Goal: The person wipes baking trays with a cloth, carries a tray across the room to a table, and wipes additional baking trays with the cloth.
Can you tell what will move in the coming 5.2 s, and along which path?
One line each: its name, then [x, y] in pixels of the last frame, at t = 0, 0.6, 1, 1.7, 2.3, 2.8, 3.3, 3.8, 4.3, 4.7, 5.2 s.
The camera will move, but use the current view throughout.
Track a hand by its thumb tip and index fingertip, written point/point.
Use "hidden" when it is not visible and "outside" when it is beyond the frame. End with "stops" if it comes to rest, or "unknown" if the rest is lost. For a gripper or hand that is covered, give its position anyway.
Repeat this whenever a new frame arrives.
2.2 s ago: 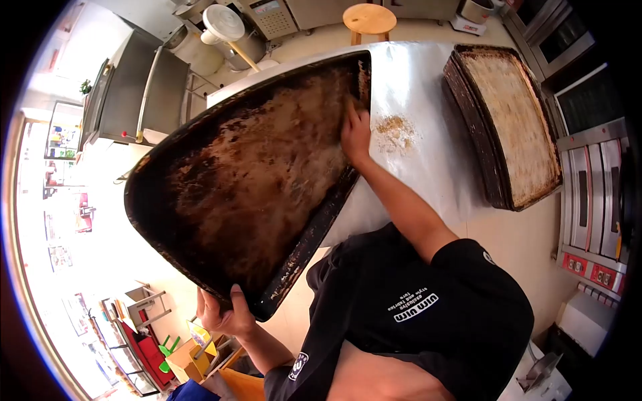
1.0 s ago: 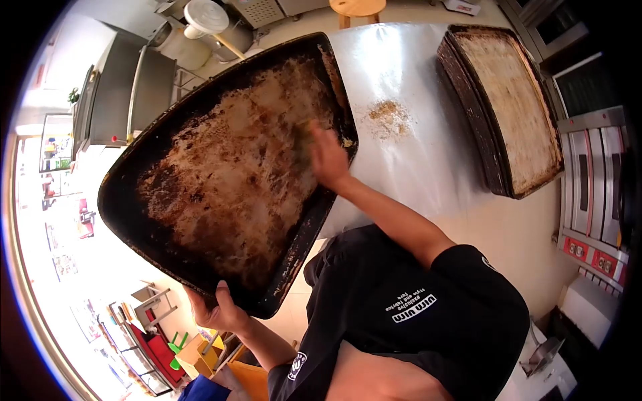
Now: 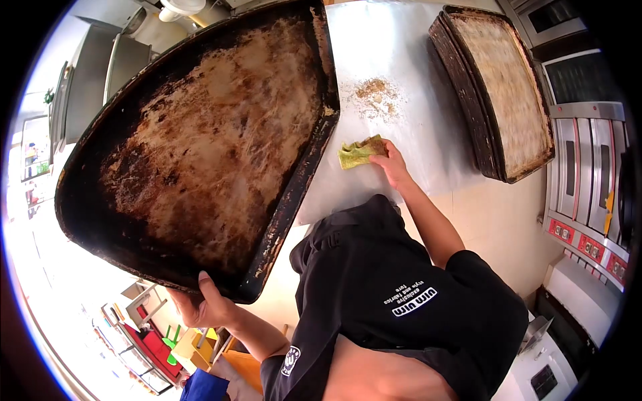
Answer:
dark stained baking tray: [216, 140] [220, 142] [218, 150] [201, 158] [163, 257] [155, 242] [169, 234] [169, 226] [168, 226] [155, 240] [158, 249]
green wiping cloth: [360, 152] [353, 147] [311, 172] [376, 153] [376, 153] [376, 153] [340, 139] [301, 119] [291, 193] [268, 114] [212, 100]
left hand: [198, 277]/[165, 270] [193, 275]/[158, 266] [185, 271]/[150, 257] [207, 294]/[178, 280] [203, 341]/[174, 346] [179, 335]/[146, 328] [174, 341]/[146, 334] [171, 336]/[148, 329] [171, 334]/[146, 330] [169, 336]/[141, 329] [172, 345]/[146, 336]
right hand: [371, 156]/[372, 142] [362, 157]/[357, 147] [322, 165]/[309, 166] [378, 127]/[394, 108] [347, 82]/[364, 74] [324, 173]/[330, 151] [332, 164]/[331, 148] [273, 146]/[269, 130] [272, 210]/[266, 217] [223, 177]/[215, 147] [159, 162]/[132, 162]

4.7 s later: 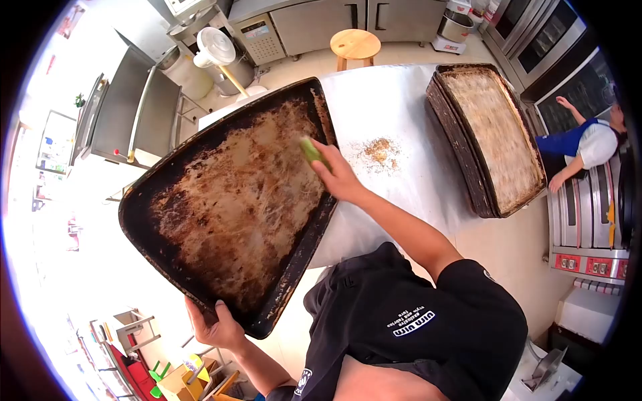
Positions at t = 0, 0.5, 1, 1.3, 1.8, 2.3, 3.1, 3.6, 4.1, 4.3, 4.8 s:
dark stained baking tray: [241, 198] [242, 204] [278, 180] [273, 179] [267, 176] [255, 178] [247, 179] [233, 188] [235, 181] [241, 180] [246, 175]
green wiping cloth: [312, 151] [269, 127] [334, 102] [342, 181] [357, 183] [358, 192] [319, 113] [216, 131] [201, 261] [266, 308] [342, 165]
left hand: [215, 304]/[183, 290] [216, 314]/[187, 297] [222, 307]/[191, 286] [217, 297]/[187, 279] [213, 292]/[186, 278] [223, 298]/[192, 283] [223, 297]/[192, 278] [226, 292]/[194, 271] [222, 280]/[191, 272] [211, 271]/[186, 266] [209, 277]/[184, 269]
right hand: [314, 161]/[312, 140] [274, 134]/[256, 124] [347, 108]/[343, 99] [352, 187]/[345, 176] [361, 176]/[355, 183] [361, 186]/[352, 189] [325, 117]/[324, 109] [223, 134]/[222, 118] [221, 270]/[215, 271] [280, 301]/[272, 304] [349, 168]/[345, 165]

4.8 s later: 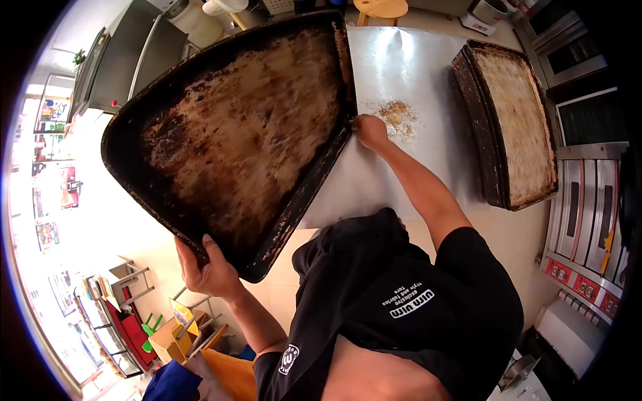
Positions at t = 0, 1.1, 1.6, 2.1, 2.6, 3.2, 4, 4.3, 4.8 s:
dark stained baking tray: [246, 132] [252, 104] [234, 116] [305, 110] [472, 121] [457, 121] stops
browned baking tray with dark spots: [188, 234] [188, 234] [188, 234] [188, 234] [188, 234] [154, 173] [180, 178] stops
green wiping cloth: [354, 124] [405, 168] [405, 168] [405, 168] [405, 168] [304, 154] [305, 177] [286, 187] [308, 162]
left hand: [202, 239]/[177, 230] [242, 249]/[184, 242] [176, 247]/[153, 227] [118, 182]/[126, 154] [184, 170]/[200, 161] [183, 216]/[186, 207] [178, 251]/[192, 245] [177, 248]/[190, 242] [175, 242]/[187, 242]
right hand: [361, 127]/[357, 124] [352, 70]/[370, 73] [360, 121]/[325, 133] [325, 215]/[316, 206] [451, 187]/[441, 180] [309, 172]/[313, 154] [304, 180]/[309, 156] [296, 188]/[284, 171] [314, 156]/[307, 148]

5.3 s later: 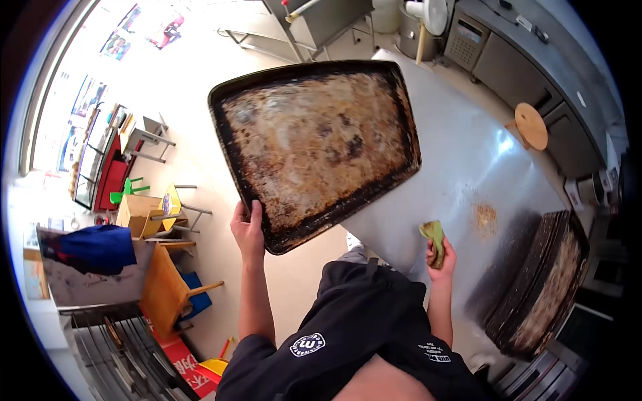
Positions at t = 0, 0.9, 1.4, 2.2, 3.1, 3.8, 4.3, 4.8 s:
browned baking tray with dark spots: [313, 148] [321, 137] [336, 154] [331, 150] [336, 150] [335, 154] [336, 157] [343, 153]
green wiping cloth: [433, 242] [344, 50] [324, 47] [395, 206] [300, 202] [265, 237] [264, 229] hidden
left hand: [256, 200]/[258, 197] [242, 234]/[229, 201] [258, 220]/[250, 191] [257, 191]/[251, 173] [252, 176]/[252, 163] [255, 179]/[253, 163] [250, 177]/[254, 167] [245, 167]/[258, 171]
right hand: [444, 241]/[439, 227] [354, 72]/[332, 48] [343, 89]/[318, 51] [395, 206]/[390, 200] [302, 221]/[291, 195] [272, 250]/[266, 247] [277, 241]/[269, 227] [289, 233]/[280, 231]

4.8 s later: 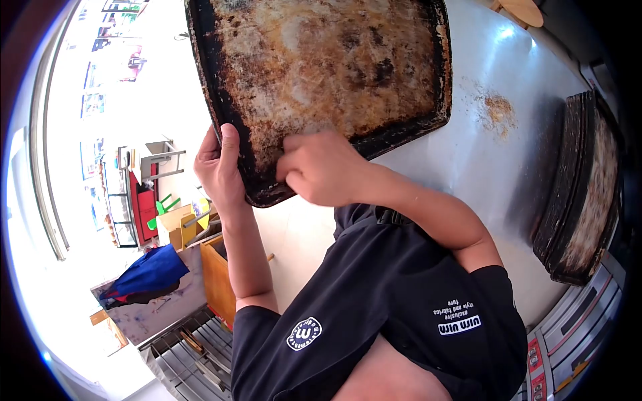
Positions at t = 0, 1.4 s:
browned baking tray with dark spots: [321, 72] [288, 56]
left hand: [223, 124]/[239, 124] [232, 177]/[202, 151]
right hand: [295, 173]/[287, 175] outside

